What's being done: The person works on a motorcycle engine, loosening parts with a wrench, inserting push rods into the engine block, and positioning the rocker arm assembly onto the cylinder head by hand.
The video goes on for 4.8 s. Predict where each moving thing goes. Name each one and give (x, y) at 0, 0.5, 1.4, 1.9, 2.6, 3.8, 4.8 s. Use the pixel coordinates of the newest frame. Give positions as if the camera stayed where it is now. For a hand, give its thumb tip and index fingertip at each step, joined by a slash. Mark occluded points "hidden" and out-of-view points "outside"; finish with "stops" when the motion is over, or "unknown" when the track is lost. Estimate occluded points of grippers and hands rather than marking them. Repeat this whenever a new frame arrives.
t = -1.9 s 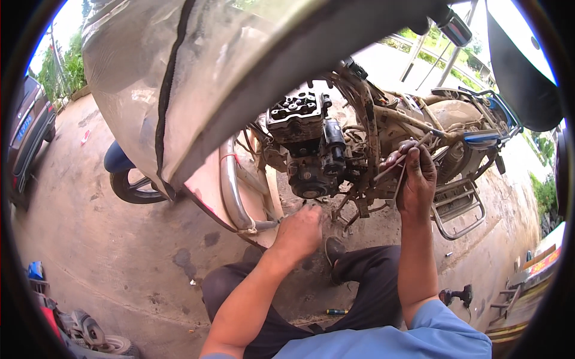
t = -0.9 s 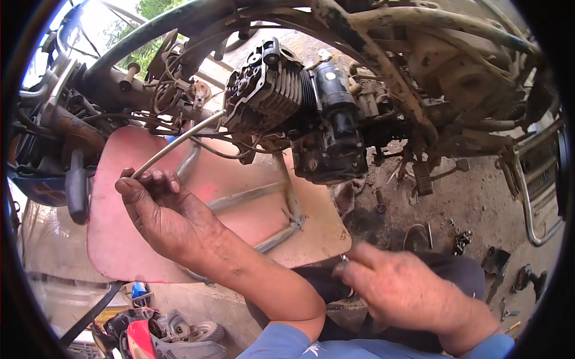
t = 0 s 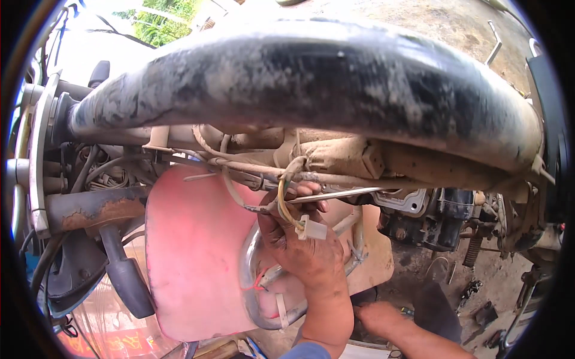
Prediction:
left hand: (268, 206)/(278, 191) (327, 180)/(327, 177) (353, 205)/(346, 199) (361, 202)/(351, 193) (353, 193)/(342, 183) stops
right hand: (360, 319)/(353, 313) (347, 312)/(339, 306) (356, 314)/(351, 307) (353, 313)/(347, 304) (350, 308)/(345, 299) (348, 305)/(344, 298) (347, 304)/(343, 298)

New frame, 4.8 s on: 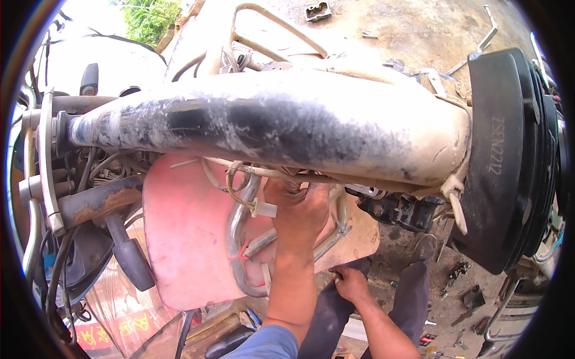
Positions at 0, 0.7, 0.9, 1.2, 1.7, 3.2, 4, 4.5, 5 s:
left hand: (326, 172)/(320, 162) (325, 172)/(319, 160) (324, 172)/(319, 160) (325, 170)/(324, 161) (327, 171)/(322, 164) (334, 158)/(326, 157) (336, 161)/(327, 158) (331, 166)/(324, 155) (329, 167)/(323, 152)

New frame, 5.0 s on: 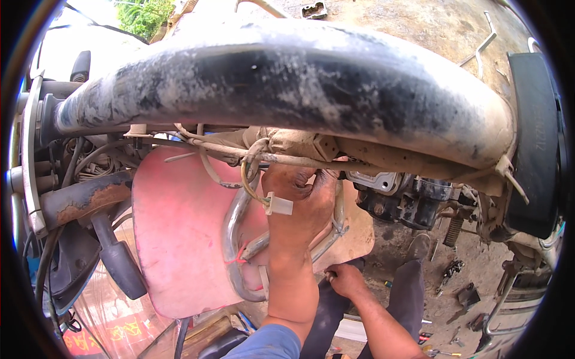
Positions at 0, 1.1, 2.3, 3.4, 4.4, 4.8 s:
left hand: (336, 163)/(330, 147) (335, 166)/(328, 147) (345, 169)/(345, 165) (349, 167)/(351, 157) (330, 162)/(325, 146) (332, 165)/(320, 144)

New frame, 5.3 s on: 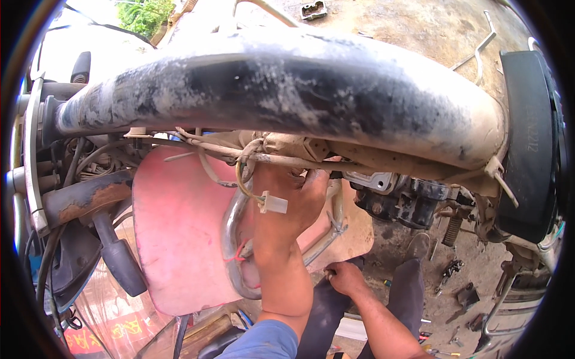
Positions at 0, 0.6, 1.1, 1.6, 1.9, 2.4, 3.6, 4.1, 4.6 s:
thin steel push rod: hidden hidden hidden (402, 267) (397, 275) (336, 239) hidden hidden hidden
left hand: (326, 162)/(323, 145) (328, 161)/(318, 147) (329, 163)/(324, 144) (329, 158)/(319, 129) (310, 163)/(299, 129) (322, 240)/(325, 227) (337, 251)/(336, 242) (342, 248)/(342, 237) (342, 246)/(343, 237)
right hand: (328, 274)/(328, 268) (329, 274)/(328, 268) (331, 275)/(330, 271) (387, 273)/(380, 268) (402, 283)/(402, 276) (346, 252)/(350, 230) (320, 104)/(332, 87) (334, 97)/(340, 83) (341, 104)/(347, 88)

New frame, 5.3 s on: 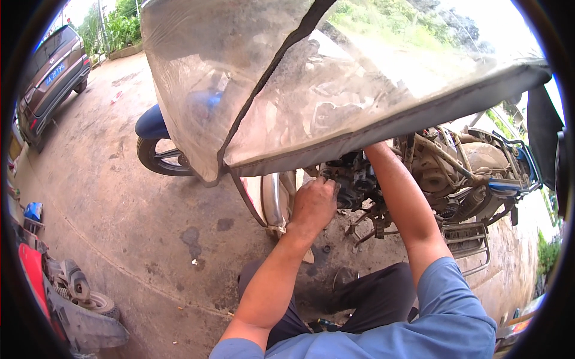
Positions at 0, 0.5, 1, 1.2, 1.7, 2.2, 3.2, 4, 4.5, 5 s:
left hand: (335, 191)/(329, 189) (334, 193)/(328, 193) (333, 195)/(327, 194) (333, 194)/(327, 193) (333, 195)/(327, 194) (334, 196)/(327, 194) (335, 153)/(335, 146) (329, 123)/(326, 115) (330, 119)/(328, 114) (330, 118)/(328, 112)
right hand: (332, 121)/(332, 119) (333, 120)/(335, 119) (333, 120)/(333, 119) (335, 120)/(333, 119) (336, 120)/(333, 119) (337, 120)/(332, 117) (341, 124)/(335, 121) (370, 166)/(369, 146) (340, 230)/(336, 216) (338, 236)/(331, 221)

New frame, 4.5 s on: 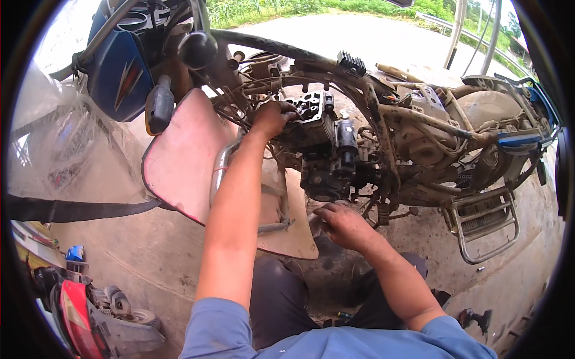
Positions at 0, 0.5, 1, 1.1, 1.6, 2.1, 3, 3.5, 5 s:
metal rocker arm assembly: hidden hidden hidden hidden hidden hidden (418, 290) (418, 290) (410, 279)
left hand: (296, 115)/(294, 110) (295, 114)/(293, 108) (294, 114)/(293, 109) (296, 114)/(295, 110) (293, 118)/(292, 109) (283, 119)/(285, 107) (327, 221)/(327, 218) (333, 216)/(328, 216) (338, 238)/(339, 228)
right hand: (324, 226)/(316, 212) (322, 232)/(312, 218) (321, 230)/(315, 216) (321, 232)/(316, 218) (321, 236)/(318, 222) (323, 239)/(321, 225) (375, 245)/(375, 228) (401, 326)/(404, 319) (403, 283)/(415, 282)

